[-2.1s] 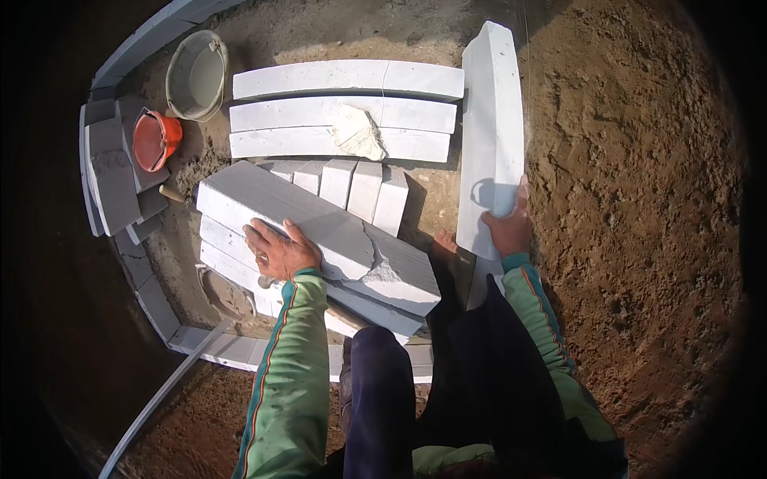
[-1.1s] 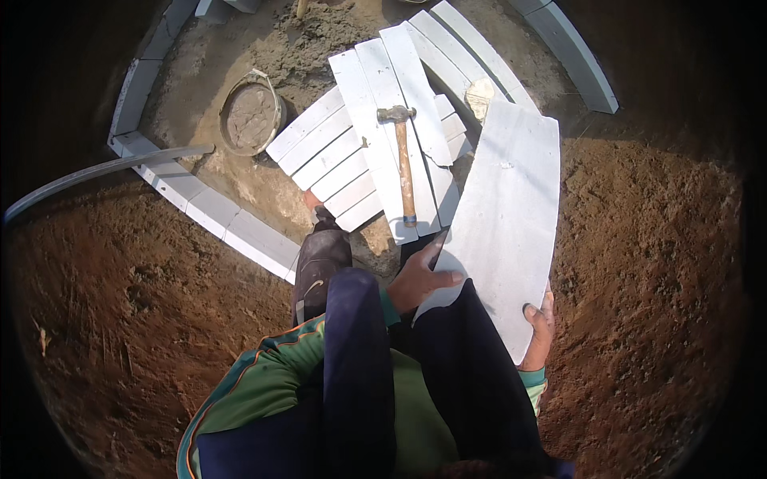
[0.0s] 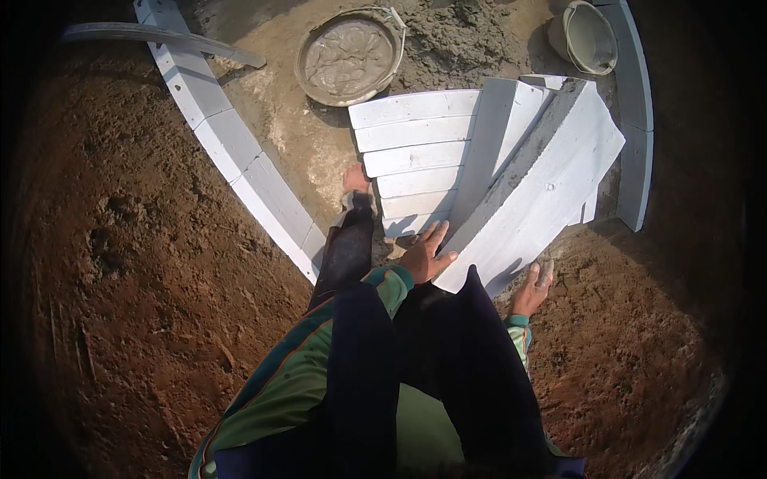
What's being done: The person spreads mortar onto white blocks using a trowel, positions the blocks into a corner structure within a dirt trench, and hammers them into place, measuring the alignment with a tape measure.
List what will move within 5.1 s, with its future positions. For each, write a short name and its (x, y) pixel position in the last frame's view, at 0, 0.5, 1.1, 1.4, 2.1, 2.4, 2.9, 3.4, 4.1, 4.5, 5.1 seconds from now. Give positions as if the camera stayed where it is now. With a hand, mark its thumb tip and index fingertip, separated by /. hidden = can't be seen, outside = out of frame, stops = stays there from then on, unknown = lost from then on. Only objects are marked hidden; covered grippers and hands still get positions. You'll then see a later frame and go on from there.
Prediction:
large white concrete block: (533, 189) (545, 179) stops
wooden-handled trowel: outside outside outside outside (500, 16) (529, 51) (472, 89) (388, 196) (390, 84) (368, 92) (387, 120)
left hand: (453, 257)/(442, 223) (339, 255)/(320, 213) (317, 210)/(307, 176) (317, 216)/(313, 177) (316, 210)/(310, 176) (323, 205)/(315, 174) (324, 208)/(314, 180) (320, 210)/(310, 184) (327, 203)/(315, 180) (325, 207)/(314, 183) (377, 234)/(384, 208)
right hand: (538, 267)/(550, 259) (489, 95)/(484, 72) outside (511, 41)/(517, 32) (482, 20)/(499, 12) (479, 61)/(500, 67) (456, 123)/(472, 129) (389, 181)/(383, 181) (380, 105)/(396, 103) (353, 110)/(358, 111) (378, 168)/(384, 146)

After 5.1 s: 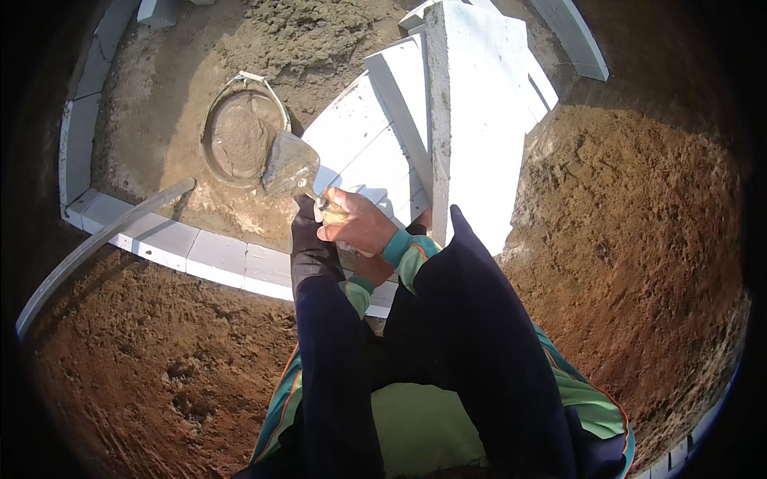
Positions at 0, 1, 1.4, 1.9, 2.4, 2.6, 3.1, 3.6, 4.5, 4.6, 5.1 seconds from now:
large white concrete block: (477, 126) (502, 158) (495, 158) (489, 160) (471, 155) (472, 159) (476, 168) (480, 172) (492, 177) (491, 174) (499, 175)
wooden-handled trowel: (304, 182) (580, 219) (567, 164) (497, 220) (596, 165) (562, 181) (494, 230) (428, 259) (435, 253) (442, 260) (535, 213)
left hand: (374, 258)/(364, 234) (432, 257)/(436, 210) (429, 249)/(437, 195) (398, 256)/(404, 203) (392, 256)/(376, 224) (398, 260)/(375, 222) (408, 263)/(391, 226) (403, 262)/(373, 213) (407, 267)/(380, 211) stops
right hand: (322, 235)/(316, 211) (560, 247)/(561, 238) (531, 181)/(536, 179) (486, 254)/(497, 243) (587, 190)/(581, 180) (558, 214)/(556, 200) (488, 272)/(493, 259) (447, 286)/(455, 277) (439, 276)/(451, 267) (447, 279)/(455, 267) (531, 236)/(540, 226)

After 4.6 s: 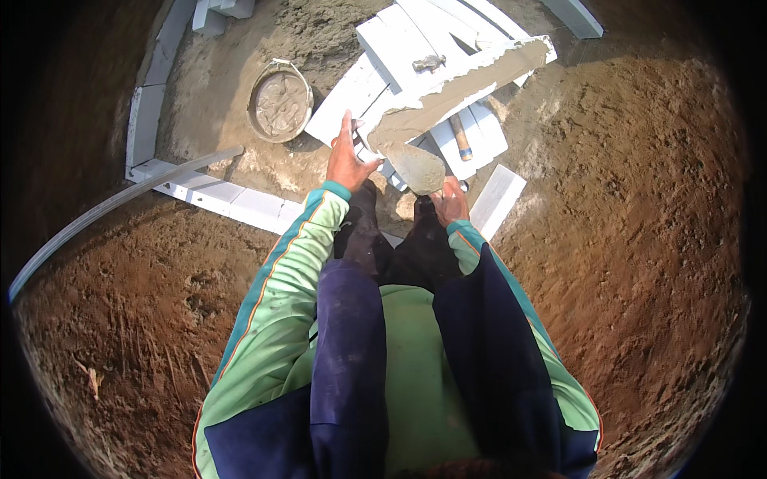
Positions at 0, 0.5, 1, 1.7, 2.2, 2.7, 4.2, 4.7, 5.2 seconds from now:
large white concrete block: (451, 96) (458, 95) (451, 95) (446, 83) (432, 81) (401, 83) (381, 88) stops
wooden-handled trowel: (423, 174) (481, 107) (419, 179) (540, 90) (566, 85) (567, 81) (540, 75) (548, 80) (550, 99)
left hand: (379, 162)/(347, 113) (382, 161)/(347, 111) (379, 162)/(341, 113) (362, 164)/(342, 128) (351, 171)/(328, 136) (329, 179)/(303, 147) (323, 182)/(301, 153) stops
right hand: (432, 194)/(439, 183) (494, 137)/(503, 128) (430, 211)/(436, 205) (542, 112)/(540, 119) (573, 93)/(563, 104) (573, 102)/(567, 103) (550, 85)/(540, 95) (545, 99)/(545, 99) (553, 120)/(549, 119)

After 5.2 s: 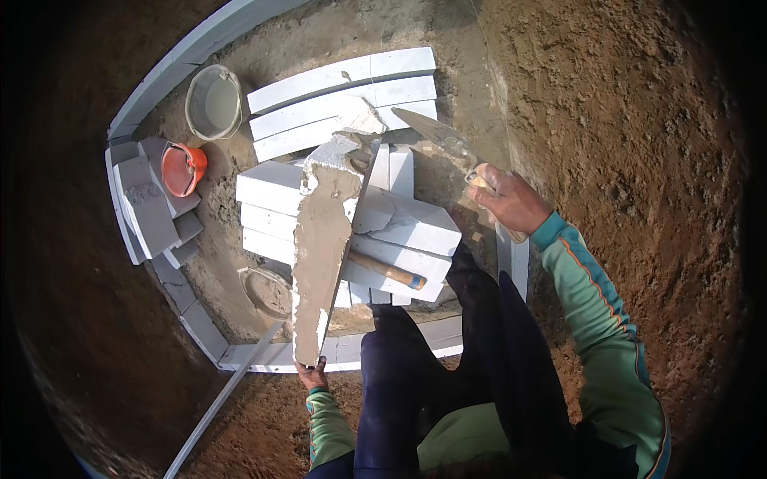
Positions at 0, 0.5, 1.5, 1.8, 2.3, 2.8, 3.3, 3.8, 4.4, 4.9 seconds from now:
large white concrete block: (326, 237) (350, 225) (353, 245) (352, 216) (315, 235) (323, 241) (352, 249) (330, 222) (324, 218) (333, 234)
wooden-handled trowel: (455, 156) (449, 216) (331, 236) (459, 241) (420, 203) (418, 104) (373, 72) (396, 148) (445, 139) (376, 83)
left hand: (326, 362)/(301, 350) (330, 354)/(308, 345) (333, 350)/(307, 337) (326, 355)/(307, 337) (282, 371)/(303, 349) (288, 374)/(304, 353) (294, 374)/(308, 351) (289, 364)/(306, 347) (285, 360)/(304, 343) (295, 374)/(307, 353)
right hand: (473, 195)/(477, 179) (486, 276)/(482, 237) (387, 261)/(370, 241) (471, 260)/(469, 264) (450, 211)/(462, 226) (434, 122)/(440, 113) (391, 81)/(395, 77) (431, 186)/(435, 169) (451, 185)/(460, 167) (393, 92)/(398, 86)

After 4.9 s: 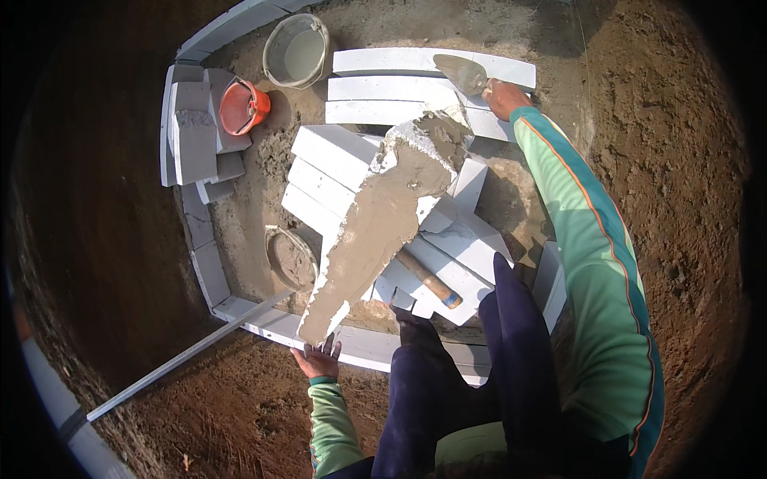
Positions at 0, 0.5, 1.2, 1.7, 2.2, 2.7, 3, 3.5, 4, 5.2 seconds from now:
large white concrete block: (378, 222) (374, 221) (386, 206) (391, 245) (352, 273) (350, 272) (378, 226) (382, 213) (389, 206) (627, 40)
wooden-handled trowel: (472, 81) (506, 114) (526, 258) (305, 374) (258, 359) (468, 300) (461, 271) (457, 257) (451, 255) (439, 252)
left hand: (288, 350)/(308, 332) (288, 351)/(307, 334) (290, 334)/(314, 322) (304, 325)/(330, 309) (327, 342)/(306, 319) (371, 316)/(295, 274) (369, 293)/(298, 242) (365, 285)/(299, 237) (363, 292)/(304, 235) (397, 347)/(366, 317)
right hand: (488, 96)/(493, 92) (524, 113)/(511, 126) (561, 264)/(551, 267) (372, 412)/(356, 377) (312, 398)/(315, 377) (471, 327)/(485, 310) (481, 305)/(487, 280) (483, 282)/(481, 261) (470, 256)/(477, 234) unknown

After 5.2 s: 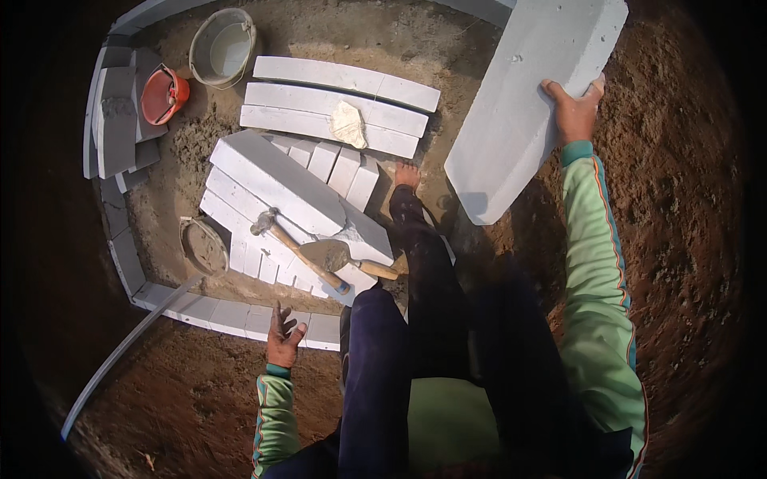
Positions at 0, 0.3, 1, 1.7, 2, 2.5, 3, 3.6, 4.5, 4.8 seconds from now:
large white concrete block: (533, 102) (547, 105) (525, 107) (511, 116) (513, 120) (505, 106) (501, 103) (484, 87) (491, 81) (491, 81)
wooden-handled hammer: (300, 251) (300, 251) (300, 251) (300, 251) (300, 251) (300, 251) (300, 251) (300, 251) (302, 243) (259, 246)
left hand: (304, 328)/(277, 303) (328, 394)/(313, 386) (338, 388)/(330, 381) (469, 217)/(466, 206) (465, 209)/(460, 198) (469, 218)/(466, 205) (467, 218)/(463, 203) (462, 218)/(455, 199) (346, 278)/(332, 279) (277, 338)/(280, 340)
right hand: (549, 83)/(594, 77) (557, 85)/(602, 80) (533, 78)/(571, 72) (541, 100)/(563, 91) (541, 102)/(565, 92) (519, 87)/(551, 73) (516, 82)/(543, 70) (511, 70)/(533, 53) (482, 274)/(489, 263) (495, 228)/(502, 218)

